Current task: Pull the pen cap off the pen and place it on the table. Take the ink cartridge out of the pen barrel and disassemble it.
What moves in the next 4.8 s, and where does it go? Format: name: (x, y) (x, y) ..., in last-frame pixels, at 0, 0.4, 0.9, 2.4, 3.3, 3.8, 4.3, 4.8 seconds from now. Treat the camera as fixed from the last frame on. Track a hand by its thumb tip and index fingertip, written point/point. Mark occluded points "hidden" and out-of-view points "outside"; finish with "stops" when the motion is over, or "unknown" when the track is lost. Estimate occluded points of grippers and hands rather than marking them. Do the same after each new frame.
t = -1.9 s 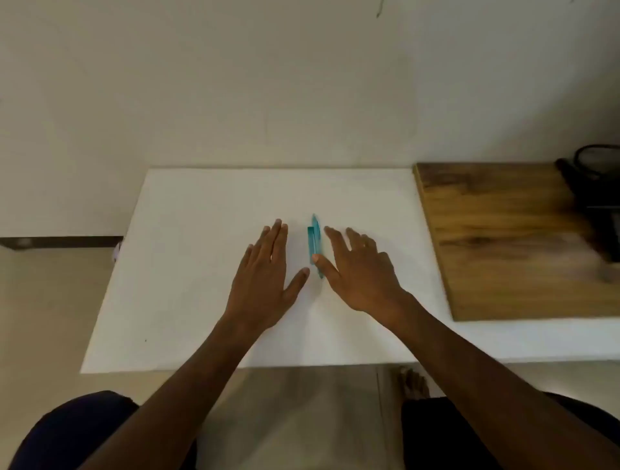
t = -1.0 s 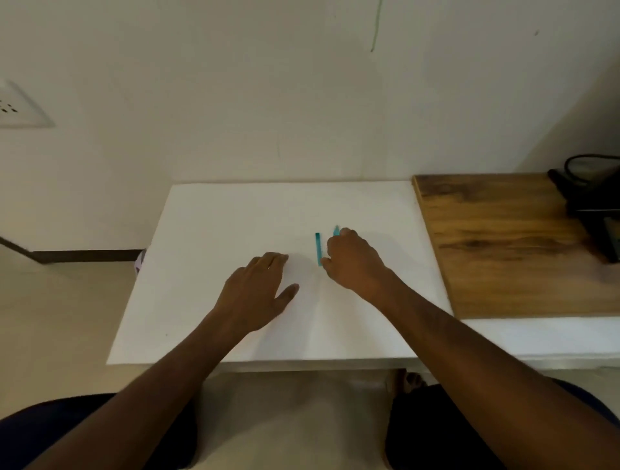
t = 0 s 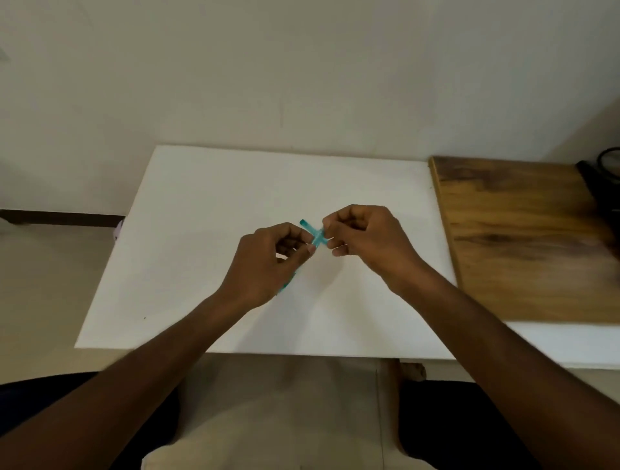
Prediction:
teal mechanical pencil: (306, 256) (310, 253) (309, 249) (304, 282) (306, 287) stops
translucent teal lead refill tube: (315, 233) (315, 233) (315, 233) (315, 233) (317, 228) (317, 243) (326, 235) (335, 226)
left hand: (310, 245)/(308, 241) (308, 253)/(307, 247) (305, 248)/(307, 248) (308, 255)/(303, 257) (287, 235)/(282, 234) (302, 224)/(299, 222) (300, 224)/(299, 227) (278, 250)/(275, 249)
right hand: (326, 226)/(326, 226) (344, 220)/(340, 224) (351, 253)/(358, 250) (361, 241)/(365, 243) (317, 229)/(319, 220) (310, 238)/(305, 250) (306, 226)/(317, 253) (325, 211)/(323, 240)

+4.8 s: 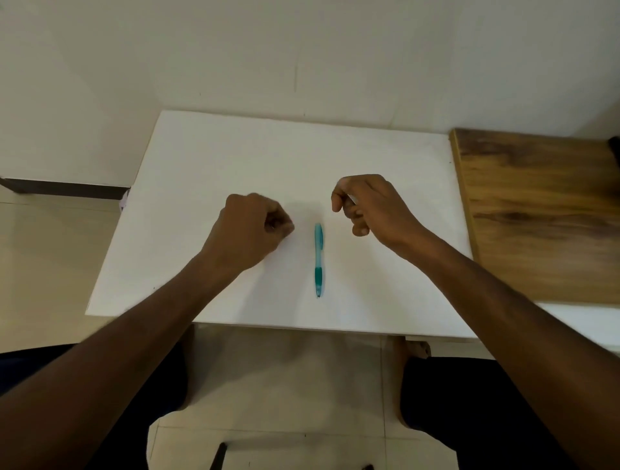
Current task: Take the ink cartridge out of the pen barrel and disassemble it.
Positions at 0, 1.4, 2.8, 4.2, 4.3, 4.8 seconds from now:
translucent teal lead refill tube: (351, 199) (325, 200) (332, 172) (322, 199) (323, 195) (351, 172)
left hand: (290, 222)/(287, 222) (244, 169)/(327, 174) (306, 168)/(312, 174) (236, 163)/(316, 161) (237, 157)/(316, 158) (310, 172)/(313, 177)
right hand: (342, 181)/(339, 212) (319, 198)/(314, 196) (341, 171)/(334, 167) (313, 195)/(312, 191) (318, 189)/(313, 187) (347, 168)/(341, 164)

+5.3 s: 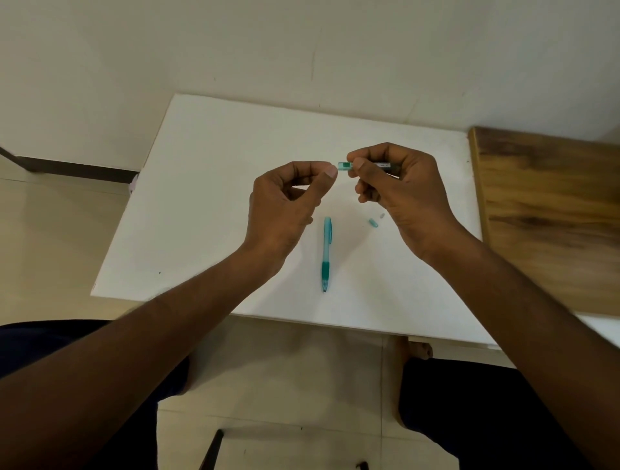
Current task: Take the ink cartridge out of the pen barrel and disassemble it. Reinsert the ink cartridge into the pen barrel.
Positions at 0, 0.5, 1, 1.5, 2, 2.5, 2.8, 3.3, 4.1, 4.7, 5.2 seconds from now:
teal mechanical pencil: (326, 254) (326, 254) (326, 254) (326, 254) (326, 254) (326, 254) (326, 254) (326, 254) (326, 254) (326, 254) (305, 243)
translucent teal lead refill tube: (365, 166) (387, 150) (388, 173) (394, 177) (388, 182) (382, 188) (376, 192) (350, 201) (354, 199) (406, 198) (422, 214)
small dark teal tube cap: hidden (298, 222) (298, 222) (298, 222) (298, 222) (303, 224) (306, 210) (332, 189) (343, 193) (401, 190) hidden
thin pencil lead: (332, 164) (327, 162) (326, 168) (339, 189) (319, 197) stops
left hand: (330, 165)/(328, 165) (308, 164)/(311, 169) (305, 166)/(310, 173) (326, 182)/(319, 186) (309, 189)/(299, 190) (304, 227)/(295, 221) (301, 212)/(303, 209) (330, 192)/(330, 192) (335, 196)/(333, 192) (343, 245)/(316, 239) (315, 238)/(299, 238)
right hand: (360, 162)/(353, 158) (392, 152)/(391, 147) (384, 171)/(379, 158) (387, 176)/(386, 165) (382, 186)/(388, 178) (373, 189)/(377, 181) (367, 194)/(371, 186) (348, 205)/(351, 199) (352, 203)/(356, 194) (402, 197)/(410, 200) (331, 192)/(336, 181)

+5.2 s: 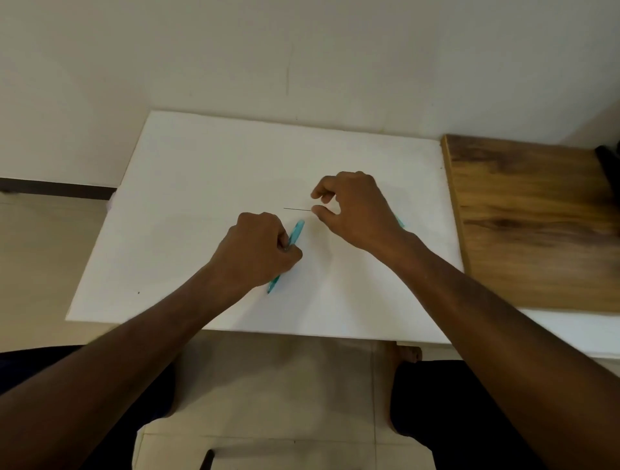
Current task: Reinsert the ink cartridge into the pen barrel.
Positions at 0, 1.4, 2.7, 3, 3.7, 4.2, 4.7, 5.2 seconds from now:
teal mechanical pencil: (287, 255) (267, 230) (299, 213) (298, 213) (295, 206) (295, 210) (295, 210) (292, 205)
thin pencil lead: (298, 209) (304, 173) (315, 147) (313, 147) (307, 146) (312, 146) (312, 148) (305, 146)
left hand: (297, 249)/(281, 251) (272, 221)/(263, 222) (300, 205)/(292, 205) (299, 204)/(291, 204) (296, 199)/(290, 198) (300, 202)/(291, 200) (301, 201)/(292, 199) (296, 196)/(287, 194)
right hand: (310, 203)/(315, 192) (305, 178)/(303, 190) (315, 150)/(311, 154) (314, 150)/(309, 154) (307, 155)/(300, 160) (314, 148)/(304, 156) (314, 150)/(304, 158) (308, 157)/(299, 165)

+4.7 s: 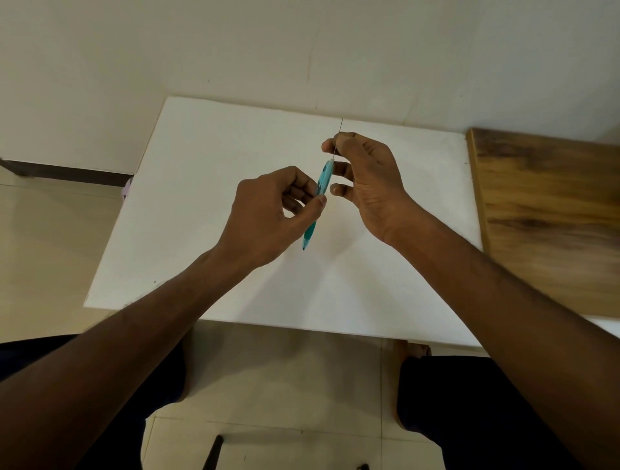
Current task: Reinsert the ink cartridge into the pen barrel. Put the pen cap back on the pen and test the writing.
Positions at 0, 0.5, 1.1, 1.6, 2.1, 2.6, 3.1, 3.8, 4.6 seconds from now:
teal mechanical pencil: (317, 204) (314, 198) (320, 199) (331, 224) (327, 228) (310, 203) (312, 204) (316, 211) (315, 204)
tiny pencil eraser: hidden hidden (381, 220) (370, 208) (358, 194) (344, 179) (342, 182) hidden hidden
left hand: (322, 194)/(313, 192) (318, 189)/(308, 187) (322, 196)/(315, 182) (336, 210)/(330, 201) (331, 212)/(325, 212) (324, 188)/(325, 184) (327, 189)/(330, 188) (331, 206)/(332, 205) (331, 197)/(330, 198)
right hand: (338, 141)/(328, 149) (331, 149)/(323, 157) (372, 165)/(369, 169) (383, 217)/(381, 212) (376, 194)/(383, 194) (349, 182)/(345, 171) (347, 184)/(346, 183) (352, 204)/(350, 205) (347, 194)/(342, 189)

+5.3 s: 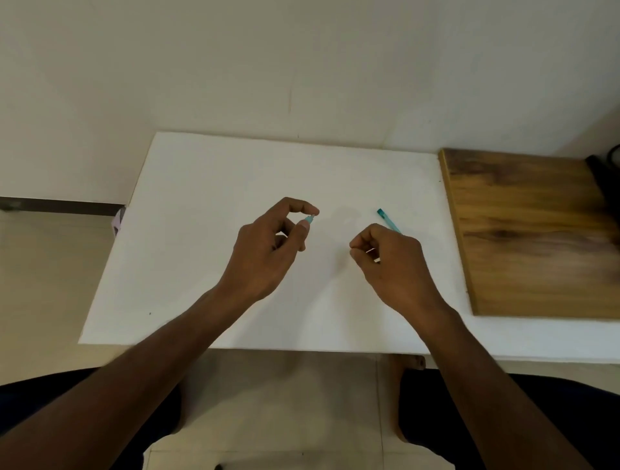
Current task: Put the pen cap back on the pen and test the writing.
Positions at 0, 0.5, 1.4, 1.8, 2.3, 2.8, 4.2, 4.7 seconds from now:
teal mechanical pencil: (304, 224) (304, 226) (304, 229) (301, 239) (303, 234) (305, 242) (368, 186) (362, 188)
left hand: (305, 219)/(313, 213) (310, 224)/(315, 222) (317, 225)/(316, 226) (320, 233)/(317, 235) (320, 229)/(318, 228) (321, 238)/(319, 235) (314, 226)/(330, 241) (315, 292)/(304, 229)
right hand: (354, 247)/(356, 245) (328, 221)/(325, 218) (338, 216)/(331, 216) (334, 221)/(329, 223) (339, 215)/(334, 219) (328, 232)/(325, 236) (381, 124)/(384, 173) (375, 127)/(379, 174)

